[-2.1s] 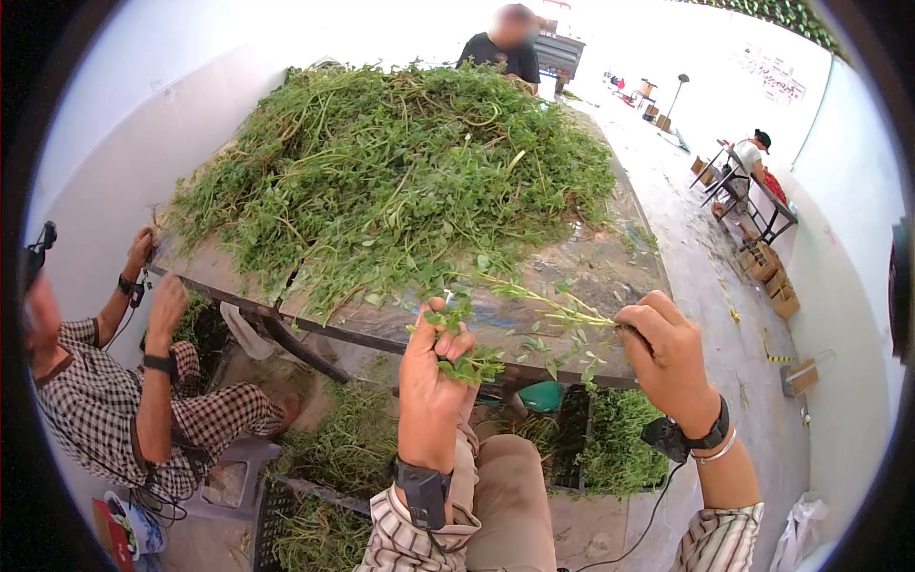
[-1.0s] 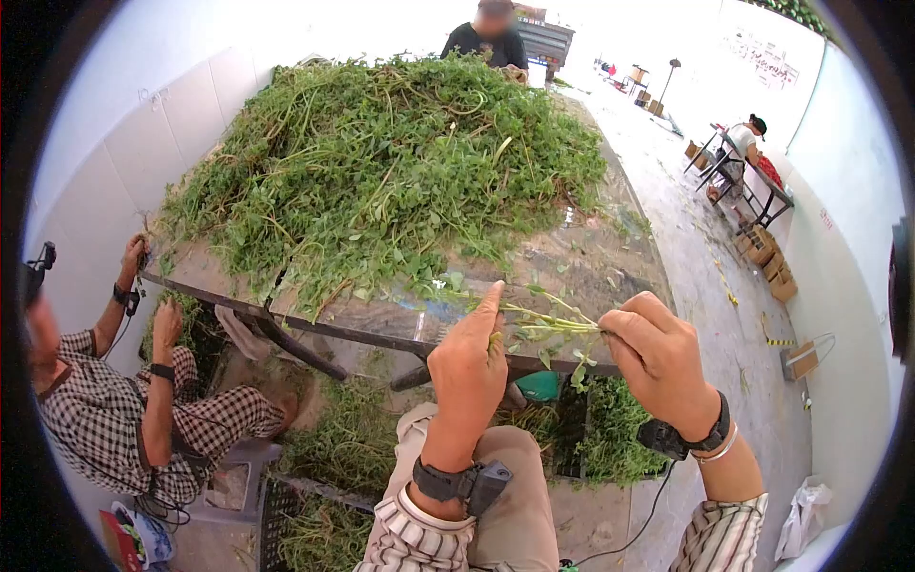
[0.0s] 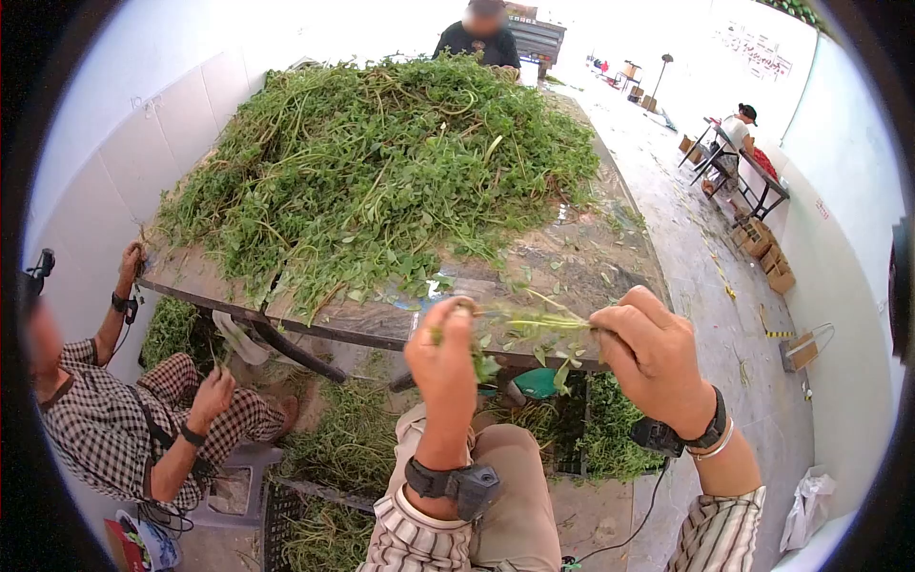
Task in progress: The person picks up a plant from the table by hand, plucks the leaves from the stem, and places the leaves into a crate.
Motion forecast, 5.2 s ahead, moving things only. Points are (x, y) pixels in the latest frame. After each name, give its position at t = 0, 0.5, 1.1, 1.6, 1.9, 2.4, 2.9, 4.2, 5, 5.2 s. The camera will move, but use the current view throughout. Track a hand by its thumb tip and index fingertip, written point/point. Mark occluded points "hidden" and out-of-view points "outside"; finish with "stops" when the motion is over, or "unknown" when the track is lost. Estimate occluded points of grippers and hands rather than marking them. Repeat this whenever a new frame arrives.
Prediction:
pale green plant stem: (555, 320) (594, 259) (546, 272) (550, 268) (553, 273) (540, 285) (561, 253) (556, 276) (634, 394) (622, 439)
bunch of plucked green leaves: (475, 357) (478, 349) (523, 363) (501, 359) (503, 360) (522, 354) (524, 371) (544, 385) (507, 358) (501, 358)
left hand: (460, 311)/(470, 305) (438, 293)/(448, 298) (541, 325)/(541, 316) (491, 316)/(496, 317) (495, 308)/(494, 319) (527, 326)/(522, 316) (505, 312)/(506, 327) (553, 341)/(560, 336) (470, 307)/(479, 312) (470, 306)/(478, 312)
right hand: (611, 333)/(610, 322) (631, 288)/(636, 277) (587, 299)/(589, 283) (590, 299)/(594, 286) (591, 302)/(595, 288) (579, 314)/(582, 298) (592, 287)/(592, 279) (585, 308)/(584, 298) (642, 418)/(642, 413) (631, 455)/(633, 450)

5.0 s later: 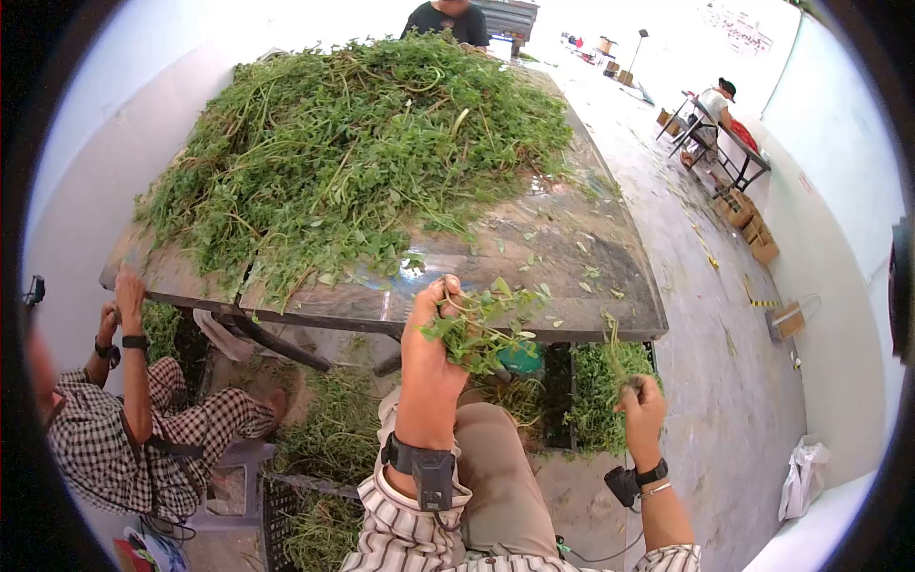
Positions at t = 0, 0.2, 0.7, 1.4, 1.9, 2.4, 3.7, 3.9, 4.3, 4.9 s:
pale green plant stem: (618, 365) (608, 412) (587, 434) hidden hidden hidden hidden hidden hidden hidden
bunch of plucked green leaves: (479, 332) (473, 333) (471, 330) (587, 389) (605, 414) (609, 436) hidden hidden hidden hidden
small leafy green sprig: hidden hidden hidden hidden hidden hidden (432, 241) (424, 236) (515, 209) (537, 228)
left hand: (438, 281)/(447, 286) (437, 280)/(445, 286) (437, 278)/(442, 281) (595, 359)/(597, 366) (614, 394)/(609, 392) (621, 416)/(619, 411) (389, 287)/(383, 267) (383, 289)/(378, 267) (394, 291)/(390, 270) (472, 293)/(461, 255)
right hand: (627, 390)/(628, 385) (619, 428)/(621, 423) (597, 449)/(597, 447) (633, 366)/(588, 350) (621, 397)/(595, 391) (606, 433)/(597, 424) (460, 255)/(455, 227) (444, 243)/(447, 229) (558, 205)/(562, 227) (586, 226)/(578, 244)

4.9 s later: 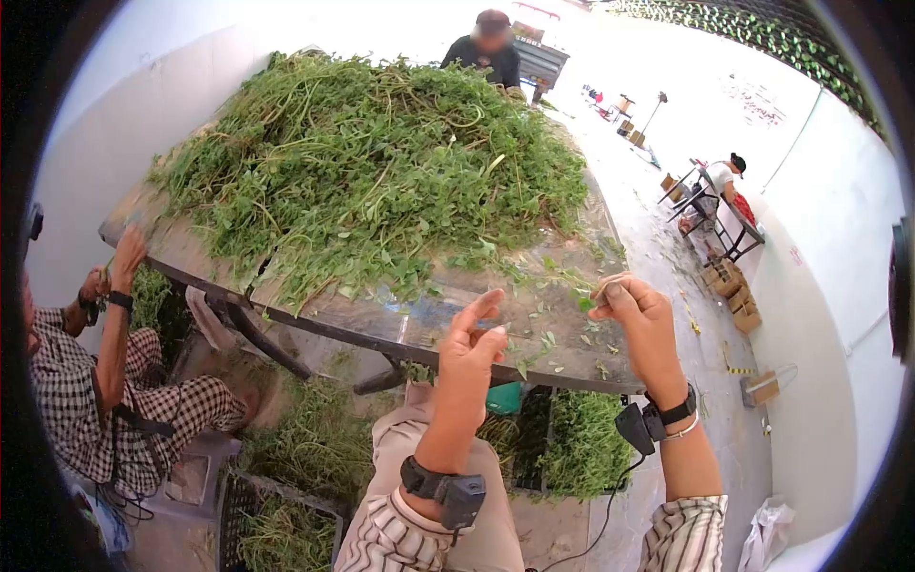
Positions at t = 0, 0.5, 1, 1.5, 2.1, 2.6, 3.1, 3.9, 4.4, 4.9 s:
small leafy green sprig: (569, 283) (505, 320) (516, 282) (195, 384) hidden hidden hidden hidden hidden hidden
branching plant with reddish stems: hidden hidden hidden hidden (523, 213) (523, 213) (523, 213) (527, 229) (570, 270) (576, 302)
left hand: (499, 331)/(492, 295) (490, 327)/(495, 311) (477, 324)/(474, 292) (507, 346)/(512, 333) (490, 329)/(501, 315) (479, 326)/(489, 314) (476, 326)/(485, 315) (471, 327)/(479, 314) (482, 327)/(489, 314) (491, 328)/(497, 315)
right hand: (610, 287)/(599, 302) (538, 330)/(534, 315) (521, 286)/(508, 268) (327, 298)/(266, 240) (558, 211)/(555, 205) (533, 210)/(532, 204) (545, 204)/(551, 192) (552, 215)/(548, 222) (586, 290)/(578, 293) (616, 315)/(618, 290)

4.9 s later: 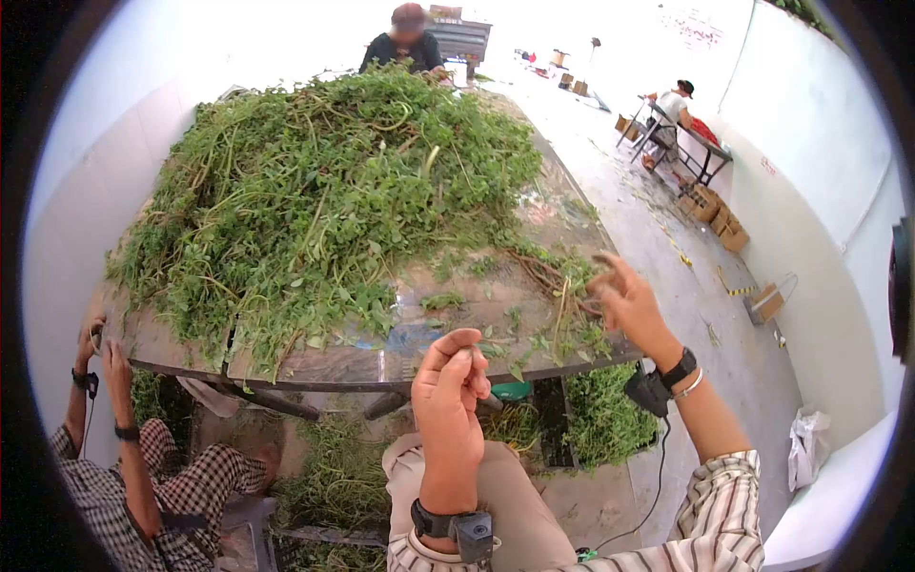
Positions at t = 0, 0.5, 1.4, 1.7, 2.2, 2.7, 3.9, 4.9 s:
thin curved stalk: hidden hidden (575, 168) (575, 194) hidden hidden hidden hidden
branching plant with reddish stems: (555, 286) (558, 289) (511, 299) (511, 299) (511, 299) (511, 299) (603, 195) (593, 238)
left hand: (464, 351)/(469, 334) (468, 352)/(471, 335) (468, 348)/(475, 331) (469, 348)/(476, 331) (464, 348)/(469, 331) (466, 350)/(470, 333) (461, 334)/(468, 319) (476, 331)/(479, 299)
right hand: (601, 289)/(597, 260) (575, 292)/(564, 272) (585, 195)/(579, 204) (598, 224)/(592, 234) (637, 400)/(627, 404) (586, 325)/(575, 307) (607, 187)/(616, 176) (606, 241)/(611, 217)

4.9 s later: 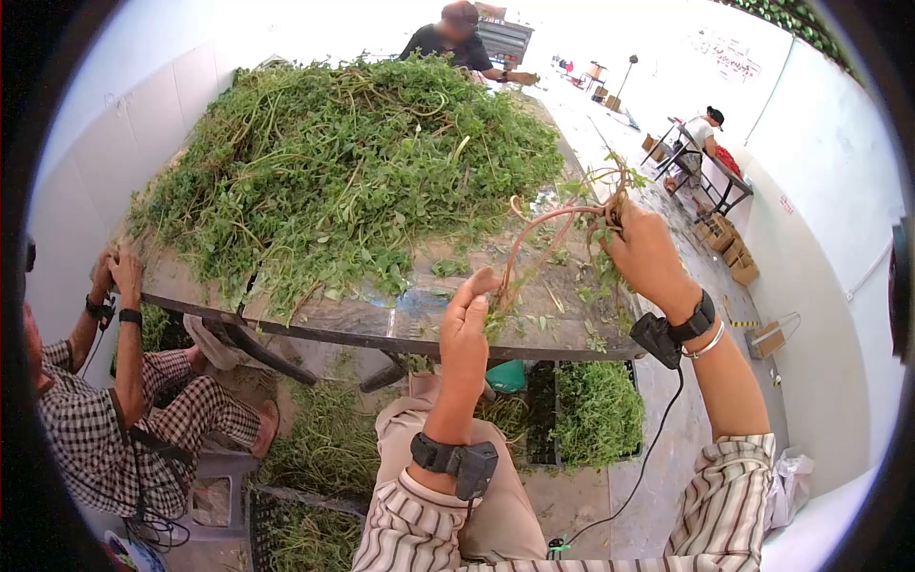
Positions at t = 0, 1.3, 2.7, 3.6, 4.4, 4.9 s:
branching plant with reddish stems: (595, 226) (625, 217) (592, 264) (618, 234) (611, 218) (580, 228)
small handful of plucked leaves: hidden (479, 321) (474, 315) (462, 315) (488, 320) (504, 323)
left hand: (483, 299)/(490, 272) (463, 300)/(475, 302) (500, 296)/(487, 266) (448, 295)/(458, 294) (508, 307)/(513, 308) (528, 309)/(528, 305)
right hand: (608, 235)/(616, 215) (644, 221)/(645, 208) (621, 269)/(608, 249) (625, 239)/(628, 230) (609, 219)/(610, 216) (575, 236)/(586, 222)

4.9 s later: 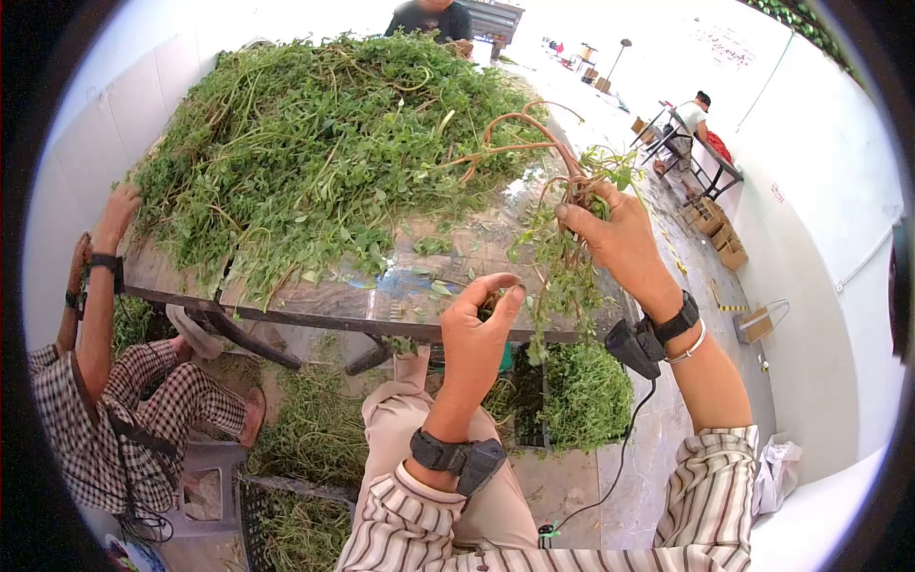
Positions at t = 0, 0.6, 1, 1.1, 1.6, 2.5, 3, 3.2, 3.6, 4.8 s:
branching plant with reddish stems: (572, 203) (584, 191) (603, 185) (604, 186) (606, 188) (601, 193) (566, 205) (550, 216) (537, 227) (567, 209)
small handful of plucked leaves: (489, 305) hidden hidden hidden (506, 321) (497, 324) (521, 333) (502, 328) (502, 326) (509, 314)
left hand: (515, 289)/(514, 285) (533, 314)/(534, 302) (540, 315)/(541, 309) (539, 314)/(543, 309) (541, 316)/(540, 311) (494, 288)/(498, 300) (517, 289)/(525, 290) (499, 281)/(513, 285) (501, 286)/(506, 286) (532, 295)/(528, 299)
right hand: (566, 212)/(577, 199) (578, 192)/(580, 186) (603, 179)/(601, 183) (605, 181)/(603, 184) (604, 180)/(602, 182) (599, 196)/(609, 192) (559, 234)/(555, 209) (554, 254)/(538, 232) (549, 267)/(526, 246) (558, 220)/(569, 219)

